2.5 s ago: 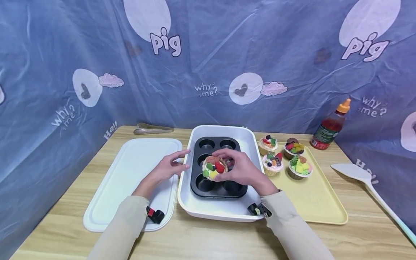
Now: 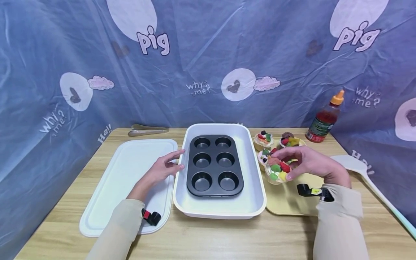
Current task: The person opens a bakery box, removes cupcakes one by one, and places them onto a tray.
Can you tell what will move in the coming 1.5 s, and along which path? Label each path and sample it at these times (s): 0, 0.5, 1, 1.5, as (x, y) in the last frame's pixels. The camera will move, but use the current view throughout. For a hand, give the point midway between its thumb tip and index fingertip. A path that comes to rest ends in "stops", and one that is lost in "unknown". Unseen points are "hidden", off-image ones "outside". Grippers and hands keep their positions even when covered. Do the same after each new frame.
fruit-topped cupcake with red, green and yellow pieces: (278, 170) (278, 178) (277, 181) (276, 182)
right hand: (284, 168) (285, 175) (283, 179) (282, 180)

